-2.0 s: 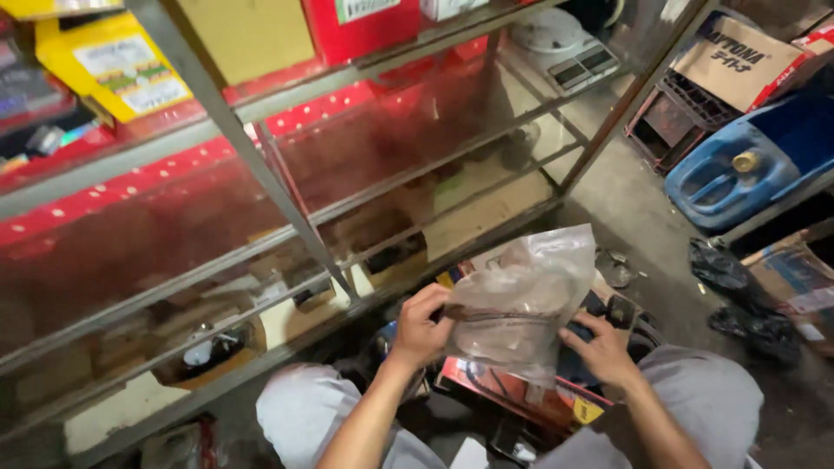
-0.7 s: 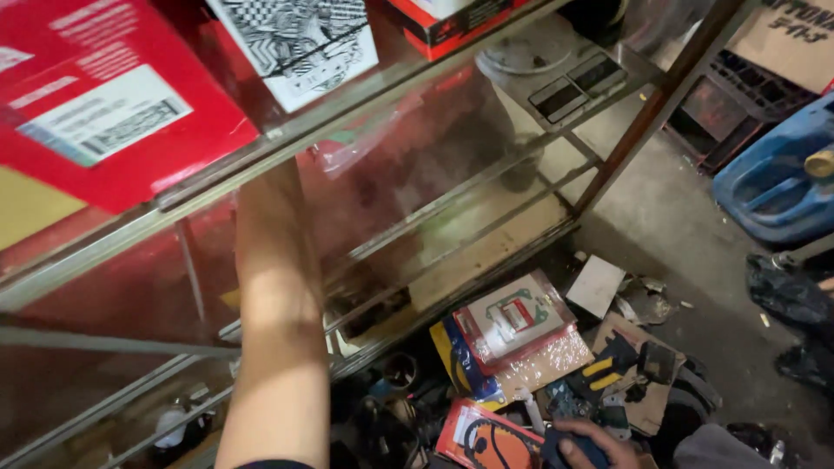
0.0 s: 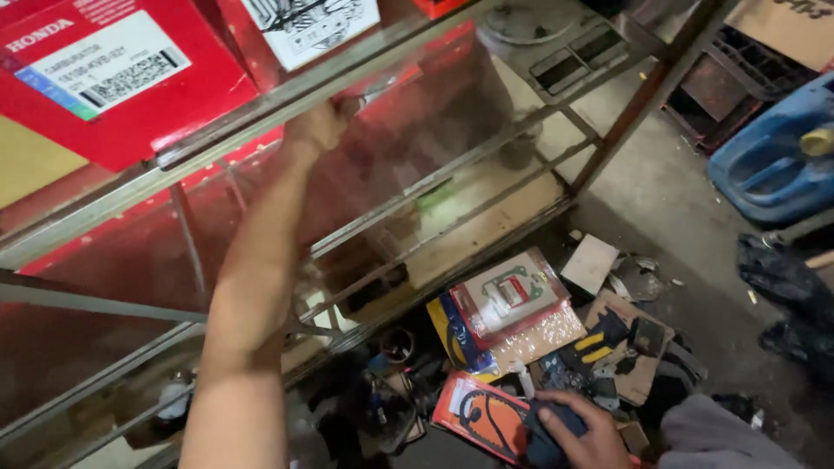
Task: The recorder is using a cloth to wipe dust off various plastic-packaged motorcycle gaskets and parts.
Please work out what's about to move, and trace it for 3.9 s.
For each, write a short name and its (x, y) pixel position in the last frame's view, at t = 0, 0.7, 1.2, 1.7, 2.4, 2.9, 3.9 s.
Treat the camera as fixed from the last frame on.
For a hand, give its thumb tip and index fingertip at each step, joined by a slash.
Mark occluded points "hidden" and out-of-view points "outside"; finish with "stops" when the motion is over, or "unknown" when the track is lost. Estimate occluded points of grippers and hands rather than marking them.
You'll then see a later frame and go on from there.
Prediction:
clear plastic bag of gaskets: (371, 94) (357, 85) (345, 78) (345, 78) hidden hidden hidden
dark blue cloth: (553, 430) (669, 398) (680, 415) (669, 418) (652, 409) (617, 382) (622, 382)
white packet with green gasket: (508, 292) (508, 292) (508, 292) (528, 289) (503, 314) (488, 312) (485, 306)
red plastic parts packet: (502, 326) (502, 326) (502, 326) (532, 315) (507, 332) (486, 326) (483, 318)
left hand: (359, 108)/(342, 78) (448, 328)/(444, 325) (483, 324)/(463, 325) (480, 324)/(465, 331) (453, 332)/(439, 338) (460, 322)/(431, 319) (435, 321)/(432, 318)
right hand: (546, 414)/(544, 399) (722, 400)/(732, 375) (731, 432)/(750, 396) (716, 438)/(733, 400) (697, 415)/(706, 374) (659, 378)/(662, 340) (663, 383)/(664, 346)

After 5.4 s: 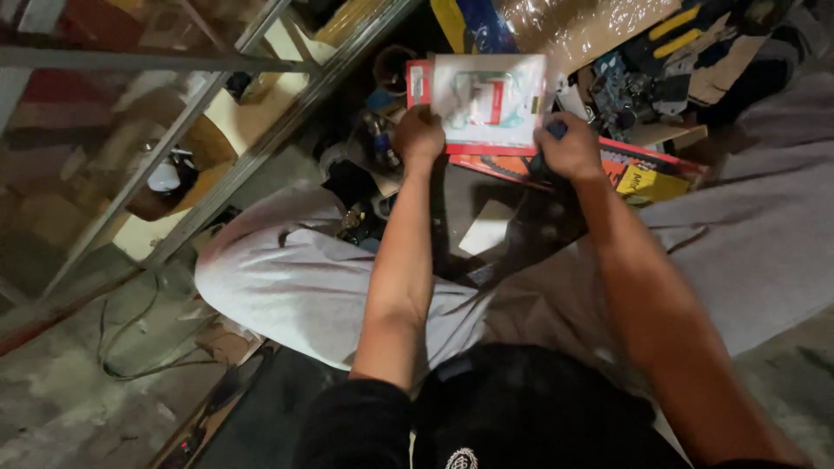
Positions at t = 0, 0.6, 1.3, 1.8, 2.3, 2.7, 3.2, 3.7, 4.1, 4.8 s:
dark blue cloth: (550, 141) (512, 174) (486, 179) (541, 131) (434, 135) (411, 170) (401, 166) (405, 174) (426, 168) (407, 170)
white packet with green gasket: (487, 102) (486, 112) (487, 99) (464, 120) (440, 109) (430, 132) (434, 202) (410, 216) (404, 202) (404, 200)
red plastic parts packet: (463, 115) (422, 141) stops
left hand: (436, 116)/(428, 109) (494, 188)/(472, 106) (457, 138)/(485, 130) (426, 140)/(469, 118) (366, 143)/(414, 112) (378, 174)/(422, 144) (431, 198)/(449, 179) (405, 207)/(404, 199) (394, 210)/(378, 194) (407, 195)/(399, 189)
right hand: (537, 134)/(549, 121) (498, 157)/(505, 144) (504, 121)/(502, 107) (605, 71)/(578, 57) (414, 188)/(399, 135) (396, 203)/(375, 155) (395, 176)/(383, 151) (393, 168)/(393, 159) (416, 159)/(413, 156) (405, 153)/(407, 160)

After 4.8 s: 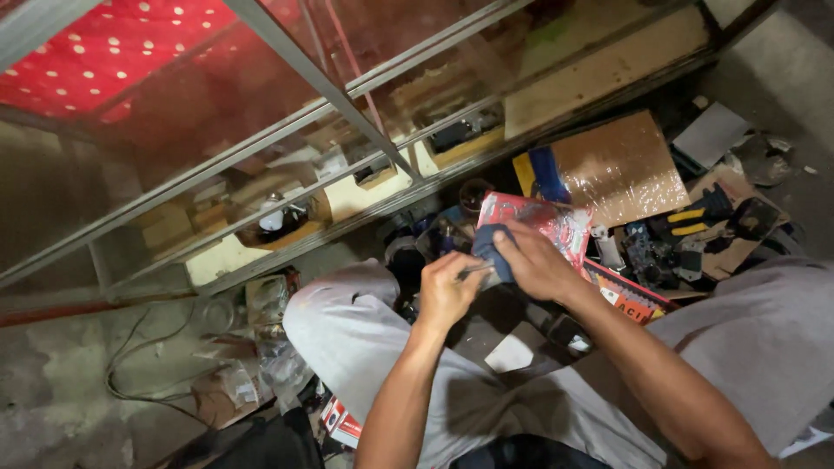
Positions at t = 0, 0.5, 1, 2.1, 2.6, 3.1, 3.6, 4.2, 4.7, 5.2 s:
dark blue cloth: (493, 248) (499, 248) (548, 233) (492, 237) (541, 242) (536, 250) (530, 233) (543, 238) (568, 219) (539, 225)
white packet with green gasket: (482, 271) (483, 266) (444, 234) (497, 266) (482, 262) (493, 250) (516, 269) (518, 270) (508, 229) (511, 254)
left hand: (484, 268)/(480, 261) (489, 261)/(482, 255) (403, 227)/(401, 224) (495, 263)/(494, 256) (451, 244)/(452, 250) (457, 235)/(462, 235) (507, 258)/(497, 236) (504, 256)/(500, 249) (470, 233)/(472, 224) (472, 245)/(476, 225)
right hand: (500, 234)/(490, 240) (503, 233)/(510, 248) (567, 198)/(552, 213) (512, 232)/(510, 235) (570, 204)/(542, 212) (554, 215)/(539, 218) (529, 227)/(535, 229) (545, 226)/(545, 217) (588, 222)/(582, 204) (522, 248)/(533, 207)

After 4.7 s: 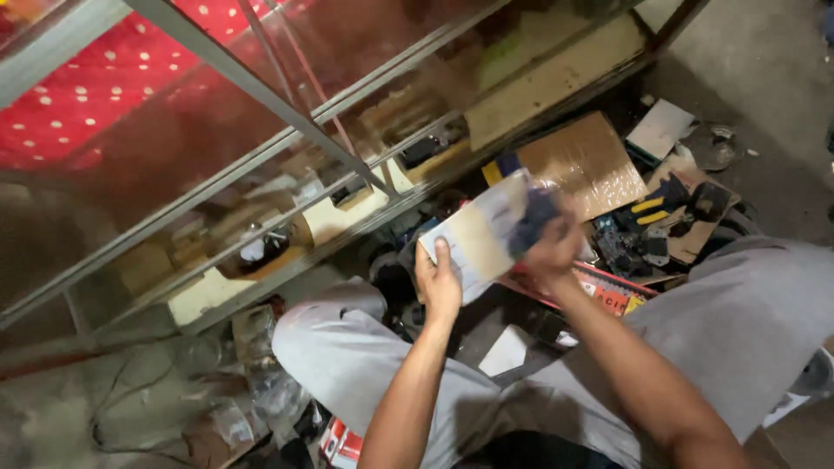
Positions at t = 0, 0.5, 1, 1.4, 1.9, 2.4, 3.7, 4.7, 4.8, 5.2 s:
dark blue cloth: (532, 221) (506, 229) (543, 210) (518, 248) (538, 252) (483, 293) (506, 237) (513, 225) (514, 226) (509, 230)
white packet with green gasket: (480, 237) (486, 261) (493, 261) (507, 313) (461, 266) (476, 288) (495, 292) (486, 283) stops
left hand: (444, 244)/(446, 236) (448, 256)/(450, 238) (452, 251)/(464, 234) (502, 283)/(489, 251) (440, 251)/(439, 250) (460, 250)/(449, 237) (450, 266)/(489, 243) (436, 244)/(476, 226) (437, 241)/(477, 223) (446, 251)/(484, 207)
right hand: (550, 222)/(543, 207) (493, 252)/(498, 213) (551, 200)/(546, 186) (519, 239)/(522, 226) (545, 226)/(535, 225) (501, 280)/(486, 259) (502, 255)/(498, 226) (509, 237)/(509, 210) (509, 238)/(509, 212) (502, 247)/(501, 223)

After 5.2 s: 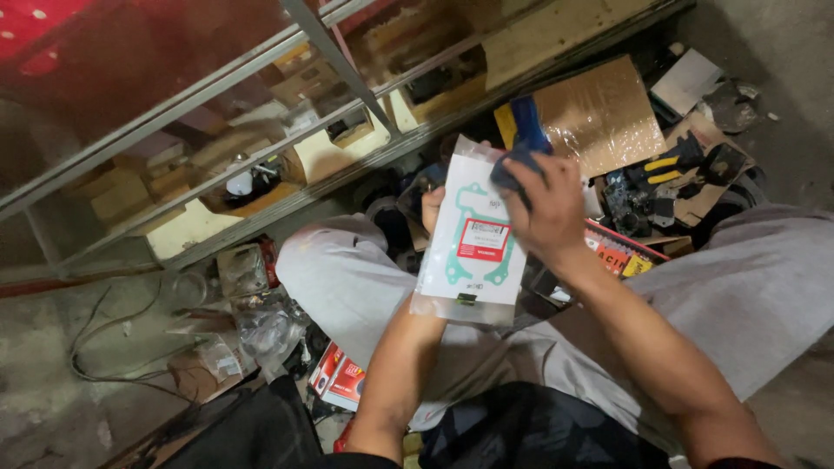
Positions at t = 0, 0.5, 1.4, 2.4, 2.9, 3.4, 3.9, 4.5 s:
dark blue cloth: (516, 175) (537, 163) (565, 170) (535, 173) (545, 124) (541, 152) (543, 180) (556, 189)
white packet with green gasket: (480, 237) (492, 239) (518, 265) (490, 144) (503, 183) (491, 185) (472, 166) (516, 227)
left hand: (444, 194)/(489, 149) (465, 179)/(504, 155) (519, 231)/(528, 207) (471, 185)/(454, 152) (477, 177)/(474, 151) (453, 173)/(442, 150) (431, 178)/(416, 156) (482, 192)/(443, 164)
right hand: (506, 193)/(509, 166) (493, 208)/(488, 178) (554, 171)/(560, 151) (484, 207)/(481, 175) (543, 141)/(547, 124) (551, 142)/(544, 156) (570, 162)/(554, 154) (546, 193)/(555, 165)

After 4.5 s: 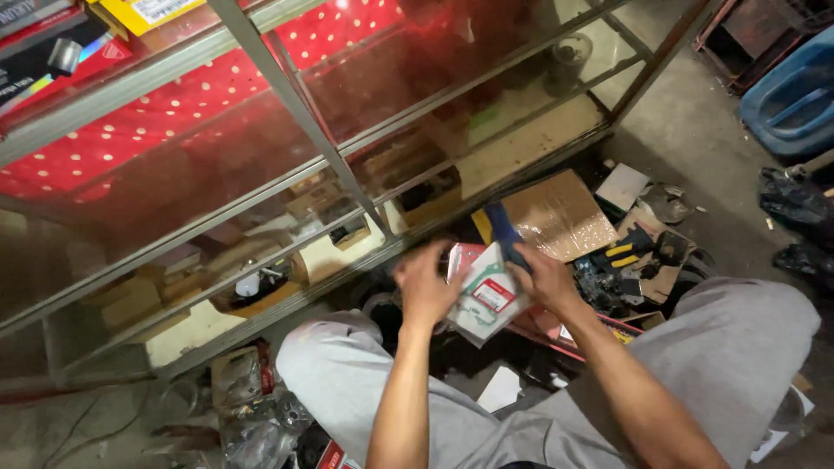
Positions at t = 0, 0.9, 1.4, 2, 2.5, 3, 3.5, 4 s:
dark blue cloth: (517, 261) hidden hidden hidden (494, 270) (506, 247) (477, 246) (446, 255)
white packet with green gasket: (489, 296) (477, 271) (495, 285) (478, 270) (495, 259) (507, 260) (507, 310) (515, 293)
left hand: (456, 265)/(422, 244) (456, 258)/(467, 249) (467, 264)/(472, 252) (442, 260)/(483, 254) (500, 279)/(477, 254) (503, 271)/(503, 243) (469, 246)/(470, 232) (436, 243)/(438, 232)
right hand: (510, 264)/(514, 241) (514, 283)/(486, 282) (540, 245)/(491, 248) (497, 266)/(512, 233) (519, 263)/(491, 256) (524, 278)/(494, 266) (531, 316)/(487, 284) (559, 294)/(503, 261)

